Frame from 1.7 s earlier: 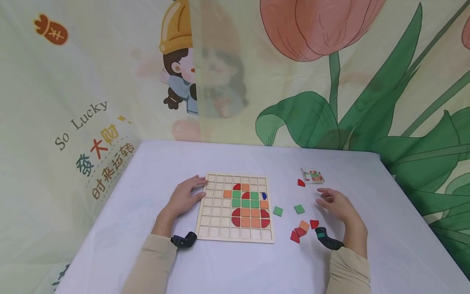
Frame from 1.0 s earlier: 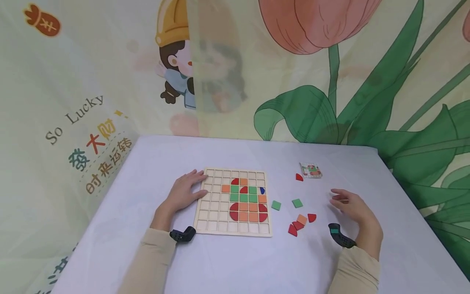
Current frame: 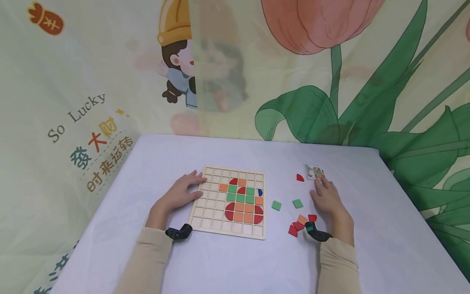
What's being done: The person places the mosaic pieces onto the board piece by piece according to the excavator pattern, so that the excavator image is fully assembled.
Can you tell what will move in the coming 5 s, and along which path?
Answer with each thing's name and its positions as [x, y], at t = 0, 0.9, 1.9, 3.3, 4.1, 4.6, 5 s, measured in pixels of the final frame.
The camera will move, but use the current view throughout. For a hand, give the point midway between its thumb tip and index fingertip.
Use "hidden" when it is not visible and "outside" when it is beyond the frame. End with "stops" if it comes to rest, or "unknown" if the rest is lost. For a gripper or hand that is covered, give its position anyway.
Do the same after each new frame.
red quarter-circle tile: [300, 178] [300, 178] [289, 185] [249, 184] stops
green square tile: [297, 203] [297, 203] [297, 203] [297, 203] [297, 203] [297, 203] [290, 194]
right hand: [313, 185] [310, 184] [287, 187] [249, 183] [260, 186] [296, 203] [290, 196]

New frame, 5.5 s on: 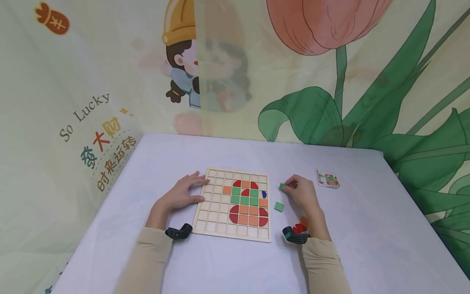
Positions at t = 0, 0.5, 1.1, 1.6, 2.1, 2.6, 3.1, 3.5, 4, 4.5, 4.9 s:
green square tile: [283, 187] [235, 186] [227, 189] [220, 188] stops
red quarter-circle tile: [315, 220] [315, 220] [315, 220] [315, 220] [315, 220] [315, 220] [314, 219] [297, 199] [277, 190] [282, 183] [232, 185]
right hand: [283, 186] [236, 185] [228, 188] [220, 198] [215, 200] [228, 197] [306, 213] [294, 201] [275, 190] [277, 184] [231, 184]

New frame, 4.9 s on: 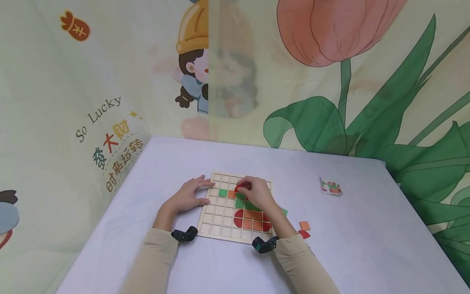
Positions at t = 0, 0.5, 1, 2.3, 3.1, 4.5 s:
red quarter-circle tile: [238, 189] [215, 190] stops
green square tile: [285, 212] [285, 212] [285, 212] [285, 212] [285, 212] [279, 198]
orange square tile: [305, 225] [305, 225] [305, 225] [305, 221] [297, 203] hidden
right hand: [237, 188] [214, 188] [213, 191] [301, 214] [295, 205] [278, 198]

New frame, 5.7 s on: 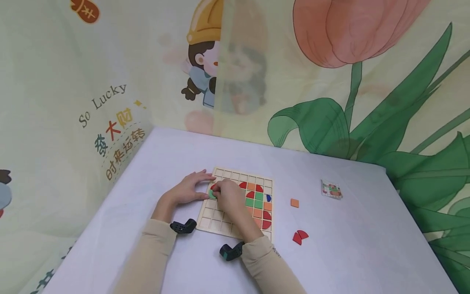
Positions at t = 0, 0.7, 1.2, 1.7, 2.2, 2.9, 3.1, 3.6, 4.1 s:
orange square tile: [295, 203] [295, 203] [295, 203] [294, 201] [240, 200] [212, 203] stops
right hand: [211, 194] [282, 222] [297, 213] [294, 204] [240, 202] [210, 205] [211, 207] [213, 211] [214, 213]

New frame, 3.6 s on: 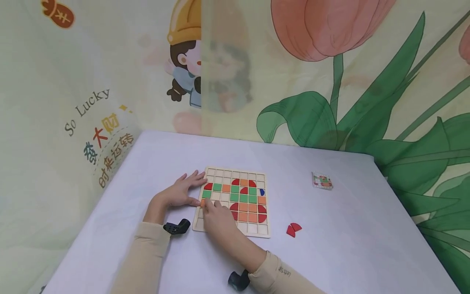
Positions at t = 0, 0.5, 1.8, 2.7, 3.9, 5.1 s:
red quarter-circle tile: [296, 227] [296, 227] [296, 226] [280, 197] [275, 180] [203, 205]
right hand: [205, 211] [206, 213] [293, 230] [274, 200] [269, 180] [198, 211]

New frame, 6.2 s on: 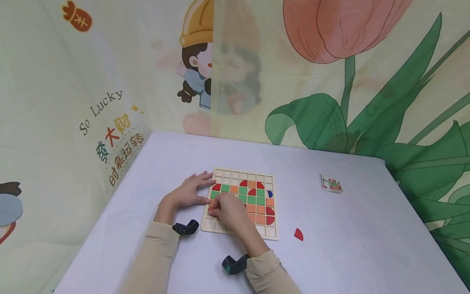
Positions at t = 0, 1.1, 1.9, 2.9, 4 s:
red quarter-circle tile: [299, 234] [299, 234] [299, 234] [287, 208] [281, 193]
right hand: [209, 213] [213, 213] [226, 205] [290, 203] [278, 194]

